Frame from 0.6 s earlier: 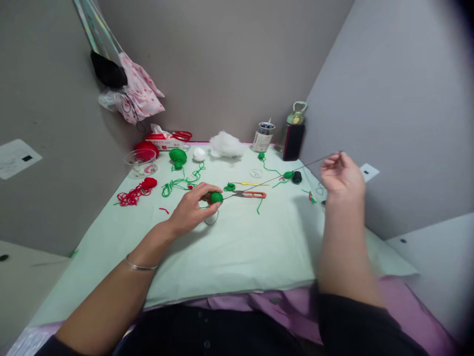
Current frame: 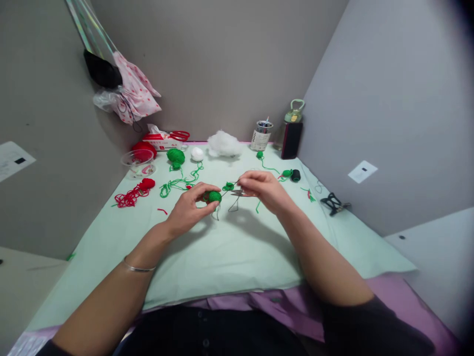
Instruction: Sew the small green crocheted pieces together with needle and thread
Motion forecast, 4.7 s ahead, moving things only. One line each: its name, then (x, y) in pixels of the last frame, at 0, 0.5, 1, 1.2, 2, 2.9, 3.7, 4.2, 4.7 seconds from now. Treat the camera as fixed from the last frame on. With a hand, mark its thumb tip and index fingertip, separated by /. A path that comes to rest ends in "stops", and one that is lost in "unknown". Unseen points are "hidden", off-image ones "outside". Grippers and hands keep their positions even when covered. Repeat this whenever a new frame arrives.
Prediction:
green crocheted ball piece: (214, 197) (218, 200) (214, 192) (214, 194) (212, 185) (209, 185) (209, 185) (209, 186) (212, 189)
needle with black thread: (238, 188) (278, 158) (223, 201) (224, 201) (235, 181) (220, 199) stops
left hand: (218, 203)/(221, 193) (221, 206)/(225, 197) (217, 194)/(220, 186) (220, 198)/(218, 189) (209, 185)/(217, 179) (213, 189)/(211, 181) (213, 190)/(210, 181) stops
right hand: (240, 181)/(240, 185) (288, 150)/(287, 158) (221, 201)/(221, 207) (222, 198)/(223, 204) (235, 182)/(235, 181) (220, 201)/(223, 203) (221, 201)/(222, 204) (220, 200)/(222, 203) (217, 197)/(221, 201)

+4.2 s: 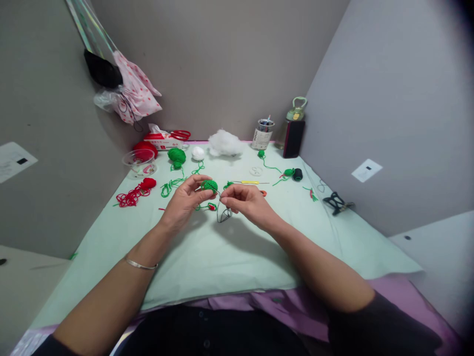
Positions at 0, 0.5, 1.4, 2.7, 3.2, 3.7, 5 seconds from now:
green crocheted ball piece: (210, 186) (212, 188) (219, 196) (214, 194) (213, 193) (214, 192) (217, 196)
needle with black thread: (220, 199) (220, 200) (241, 181) (300, 150) (262, 170) (227, 194) (231, 193)
left hand: (214, 191)/(210, 181) (216, 191)/(210, 185) (224, 201)/(222, 194) (217, 196)/(218, 192) (215, 196)/(220, 188) (216, 194)/(219, 185) (220, 200)/(223, 190)
right hand: (220, 200)/(222, 203) (217, 197)/(222, 200) (249, 167)/(249, 174) (306, 140)/(307, 146) (266, 170)/(263, 176) (235, 191)/(233, 196) (236, 189)/(232, 194)

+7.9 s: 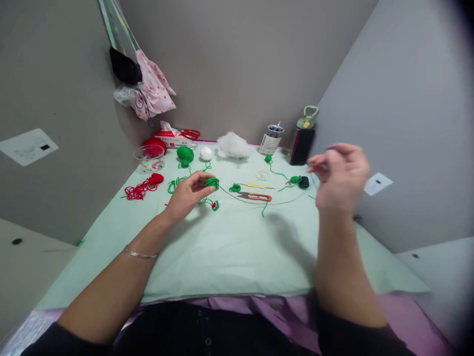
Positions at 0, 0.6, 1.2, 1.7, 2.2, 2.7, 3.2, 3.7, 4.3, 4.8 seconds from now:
green crocheted ball piece: (212, 183) (221, 190) (222, 193) (227, 195) (228, 196) (230, 198) (229, 195) (225, 192) (204, 183) (210, 180)
needle with black thread: (310, 170) (233, 193) (232, 196) (236, 199) (237, 199) (239, 200) (237, 199) (231, 203) (368, 151) (371, 175)
left hand: (216, 189)/(214, 180) (226, 197)/(223, 186) (225, 199)/(227, 187) (228, 203)/(231, 191) (229, 203)/(233, 191) (232, 204)/(234, 194) (232, 202)/(231, 193) (233, 200)/(228, 191) (206, 188)/(206, 181) (211, 186)/(211, 173)
right hand: (329, 155)/(330, 154) (241, 192)/(235, 197) (240, 194)/(235, 199) (237, 198)/(236, 199) (236, 198)/(237, 200) (240, 199)/(238, 200) (235, 195)/(238, 196) (233, 198)/(228, 202) (391, 144)/(390, 153) (399, 143)/(405, 151)

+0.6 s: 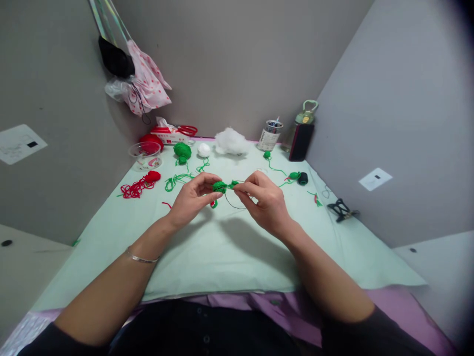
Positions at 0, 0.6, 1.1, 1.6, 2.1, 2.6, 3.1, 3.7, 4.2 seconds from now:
green crocheted ball piece: (219, 187) (221, 189) (225, 192) (226, 193) (228, 195) (227, 192) (223, 189) (202, 180) (207, 176)
needle with black thread: (231, 190) (230, 192) (235, 196) (235, 196) (237, 197) (236, 196) (229, 200) (370, 145) (373, 169)
left hand: (224, 194)/(221, 183) (224, 196)/(225, 184) (226, 200)/(229, 188) (228, 200)/(231, 188) (230, 201)/(233, 191) (231, 199)/(229, 190) (231, 197)/(227, 188) (204, 185)/(204, 178) (209, 183)/(208, 170)
right hand: (239, 188)/(233, 193) (238, 190)/(234, 195) (236, 194)/(235, 196) (235, 194)/(235, 197) (238, 195)/(237, 197) (233, 192)/(237, 193) (231, 195)/(227, 199) (395, 137)/(394, 147) (403, 136)/(409, 144)

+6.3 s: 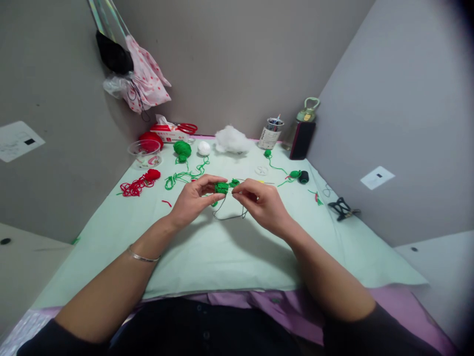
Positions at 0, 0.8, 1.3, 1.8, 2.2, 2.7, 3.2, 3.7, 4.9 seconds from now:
green crocheted ball piece: (221, 188) (222, 189) (222, 188) (224, 189) (223, 192) (222, 197) (198, 188) (204, 185) (217, 202)
needle with black thread: (232, 194) (228, 197) (228, 198) (230, 198) (229, 203) (253, 183) (330, 166) (278, 172) (250, 216)
left hand: (226, 196)/(227, 182) (230, 198)/(226, 186) (230, 196)/(227, 185) (231, 197)/(228, 186) (229, 198)/(229, 189) (230, 202)/(230, 193) (205, 177)/(206, 185) (206, 175)/(211, 182) (223, 190)/(226, 196)
right hand: (236, 194)/(234, 198) (228, 192)/(232, 195) (233, 195)/(232, 199) (232, 194)/(233, 198) (232, 198)/(232, 197) (260, 168)/(258, 175) (354, 169)/(357, 168) (284, 172)/(282, 175) (242, 193)/(244, 199)

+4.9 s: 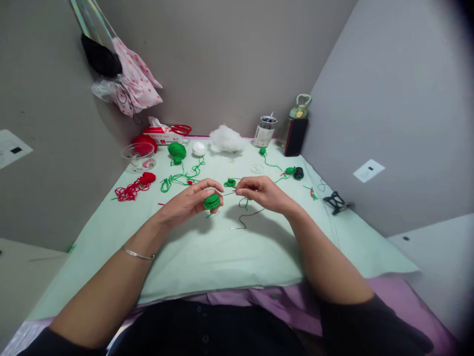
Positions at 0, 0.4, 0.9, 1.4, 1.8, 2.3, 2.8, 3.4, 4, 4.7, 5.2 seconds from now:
green crocheted ball piece: (212, 202) (216, 200) (220, 203) (215, 196) (216, 196) (220, 203) (214, 201) (213, 204) (184, 188) (173, 181) (173, 181)
needle with black thread: (243, 215) (245, 216) (243, 217) (241, 216) (241, 216) (242, 217) (241, 216) (241, 215) (232, 200) (221, 188) (215, 168)
orange thread snips: (245, 190) (245, 190) (246, 189) (236, 182) (231, 190) (229, 198) (248, 185) (270, 193) stops
left hand: (217, 190)/(220, 195) (214, 191)/(226, 195) (218, 211)/(228, 193) (218, 204)/(227, 178) (218, 204)/(226, 177) (221, 210)/(231, 183) (213, 209)/(227, 183) (210, 212)/(230, 189) (191, 191)/(200, 177) (211, 184)/(209, 189) (124, 153)/(121, 156)
right hand: (236, 191)/(238, 197) (249, 183)/(247, 187) (247, 188)/(247, 192) (241, 183)/(239, 192) (231, 190)/(232, 201) (225, 196)/(236, 206) (247, 184)/(253, 191) (224, 198)/(220, 197) (226, 189)/(225, 196) (227, 192)/(225, 198) (262, 174)/(256, 183)

